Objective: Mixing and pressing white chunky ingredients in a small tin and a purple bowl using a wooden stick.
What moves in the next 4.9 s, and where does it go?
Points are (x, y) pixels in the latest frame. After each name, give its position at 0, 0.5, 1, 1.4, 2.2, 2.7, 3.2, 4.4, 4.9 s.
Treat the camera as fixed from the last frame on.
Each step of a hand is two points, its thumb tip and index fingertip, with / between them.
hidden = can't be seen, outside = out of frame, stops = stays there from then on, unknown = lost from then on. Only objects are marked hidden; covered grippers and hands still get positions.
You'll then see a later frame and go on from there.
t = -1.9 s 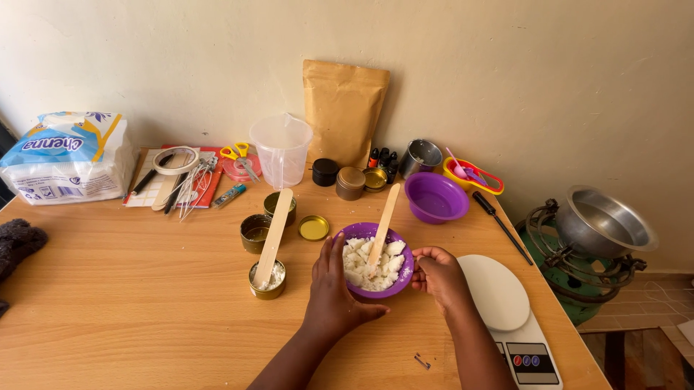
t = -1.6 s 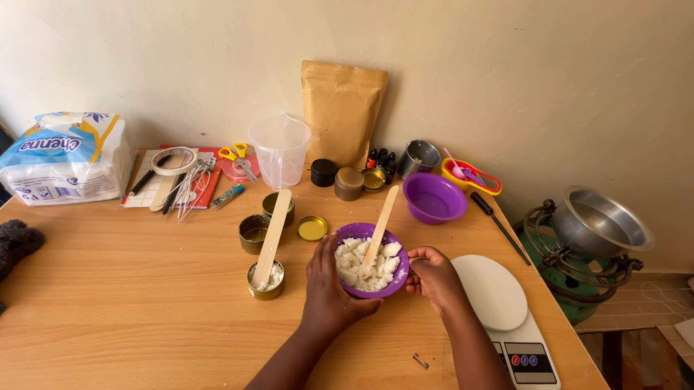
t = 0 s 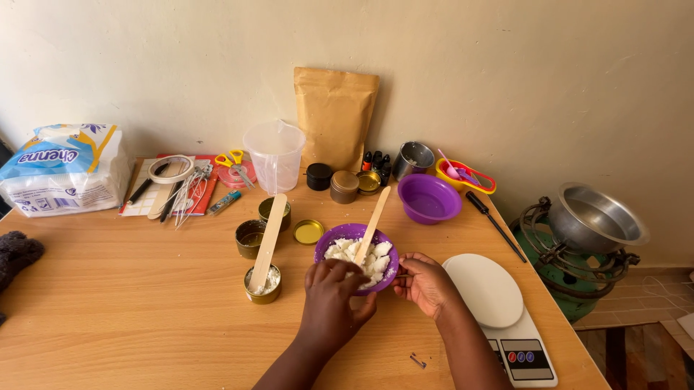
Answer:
purple bowl of white chunks with a stick: (358, 259) (354, 256) (350, 254) (349, 254) (344, 252) (346, 252) (345, 251) stops
left hand: (374, 295)/(368, 283) (367, 293)/(359, 299) (364, 290)/(356, 298) (350, 295)/(355, 299) (341, 296)/(351, 290) (346, 296)/(358, 293) (349, 297)/(359, 289) stops
right hand: (400, 261)/(400, 261) (396, 263)/(396, 263) (393, 262)/(388, 263) (392, 261)/(389, 264) (378, 277)/(375, 256) (372, 279)/(373, 251) (366, 283)/(369, 248) (372, 276)/(368, 243) (371, 276)/(369, 243)

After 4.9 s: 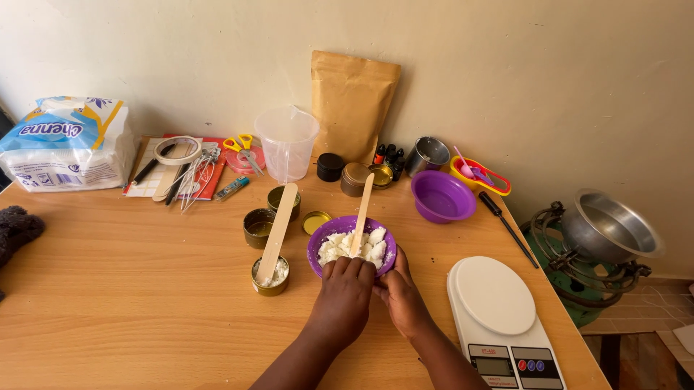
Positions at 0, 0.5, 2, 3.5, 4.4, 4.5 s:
purple bowl of white chunks with a stick: (351, 245) (353, 246) (363, 254) (431, 216) (397, 236) (397, 234)
purple plastic bowl: hidden hidden (361, 266) (354, 257) (379, 320) (380, 320)
left hand: (359, 290)/(370, 282) (358, 289)/(372, 281) (374, 291)/(388, 281) (322, 269)/(310, 232) (347, 283)/(364, 275) (346, 282)/(365, 276)
right hand: (383, 274)/(382, 240) (390, 265)/(387, 249) (397, 258)/(397, 265) (455, 239)/(464, 230) (423, 248)/(431, 239) (423, 244)/(426, 239)

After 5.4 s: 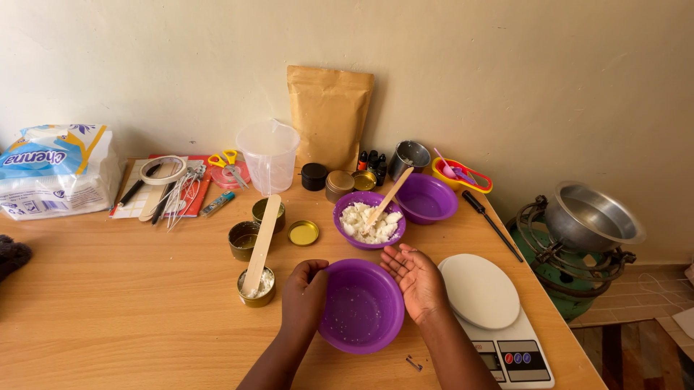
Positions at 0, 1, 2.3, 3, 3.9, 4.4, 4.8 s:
small gold tin: (256, 287) (266, 274) (341, 271) (346, 272) (346, 274) (347, 275) (345, 268)
wide wooden stick: (262, 244) (281, 232) (416, 253) (415, 263) (415, 271) (422, 278) (414, 272)
left hand: (322, 273)/(329, 266) (287, 283)/(260, 266) (338, 287)/(347, 249) (329, 293)/(347, 253) (327, 288)/(353, 254) (330, 283)/(353, 253) (328, 278)/(348, 249)
right hand: (405, 253)/(401, 246) (419, 252)/(430, 245) (431, 242)/(405, 247) (411, 257)/(399, 258) (405, 262)/(398, 266) (413, 274)/(406, 273) (398, 267)/(394, 264)

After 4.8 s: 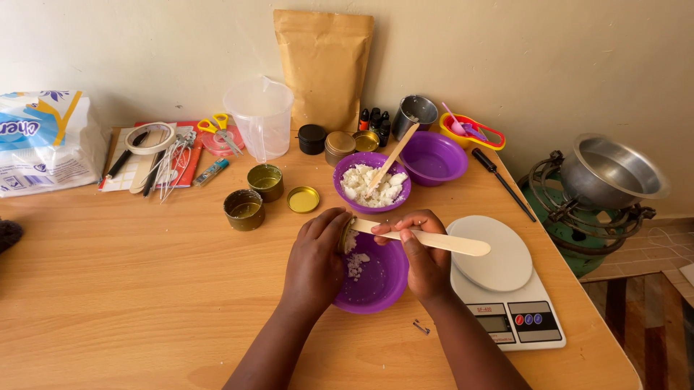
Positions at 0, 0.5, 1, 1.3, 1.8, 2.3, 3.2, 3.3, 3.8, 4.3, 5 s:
wide wooden stick: (421, 237) (413, 238) (419, 237) (426, 228) (420, 225) (419, 230) (432, 225) (432, 224) (426, 227) (424, 225) (429, 222)
right hand: (403, 233)/(399, 230) (398, 233)/(393, 232) (406, 231)/(397, 232) (426, 216)/(411, 221) (430, 215)/(397, 213) (426, 223)/(403, 222) (441, 220)/(424, 215) (440, 216)/(423, 213) (429, 220)/(414, 223) (426, 217)/(412, 217) (442, 213)/(424, 211)

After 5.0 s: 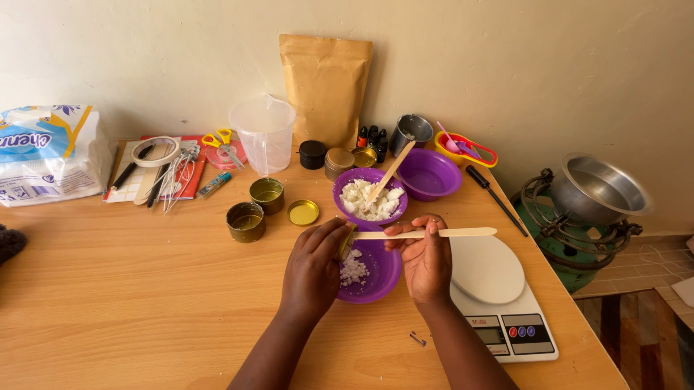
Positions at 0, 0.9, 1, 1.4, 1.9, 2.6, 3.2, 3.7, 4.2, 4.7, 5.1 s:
wide wooden stick: (424, 234) (410, 251) (414, 251) (423, 237) (419, 244) (419, 235) (415, 256) (417, 259) (413, 241) (425, 243) (419, 237)
left hand: (323, 255)/(349, 226) (332, 255)/(356, 232) (332, 255)/(358, 233) (334, 257)/(356, 231) (331, 267)/(351, 228) (327, 265)/(350, 228) (327, 262)/(348, 229) (323, 261)/(348, 228) (327, 250)/(350, 227) (324, 256)/(336, 222) (336, 263)/(338, 223)
right hand: (437, 225)/(419, 223) (402, 248)/(395, 250) (406, 249)/(399, 248) (433, 229)/(415, 229) (415, 239)/(405, 244) (434, 225)/(416, 233) (408, 253)/(398, 253) (403, 258)/(400, 252) (412, 234)/(398, 240) (430, 234)/(416, 241) (423, 230)/(408, 233)

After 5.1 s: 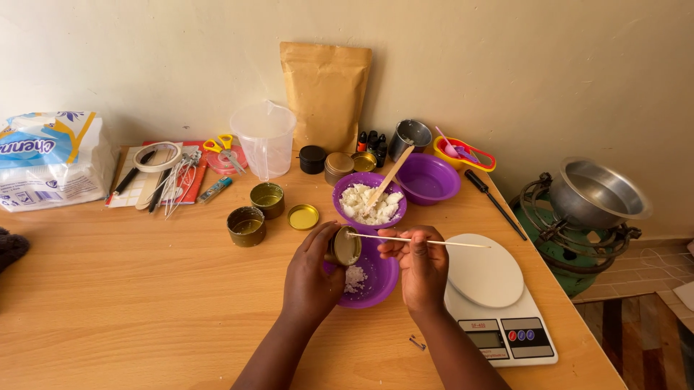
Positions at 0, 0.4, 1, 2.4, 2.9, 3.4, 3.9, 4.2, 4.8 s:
wide wooden stick: (419, 241) (413, 245) (410, 265) (409, 254) (414, 250) (421, 246) (416, 247) (423, 242) (408, 248)
left hand: (337, 266)/(339, 227) (346, 265)/(339, 228) (336, 261)/(343, 226) (327, 259)/(345, 229) (336, 252)/(358, 234) (339, 248)/(355, 234) (343, 251)/(361, 237) (330, 247)/(347, 229) (334, 271)/(360, 238)
right hand: (423, 233)/(408, 236) (417, 238)/(398, 240) (397, 266)/(394, 262) (393, 250)/(377, 253) (400, 245)/(389, 252) (417, 242)/(408, 251) (407, 243)/(400, 253) (419, 234)/(407, 244) (391, 243)/(384, 242)

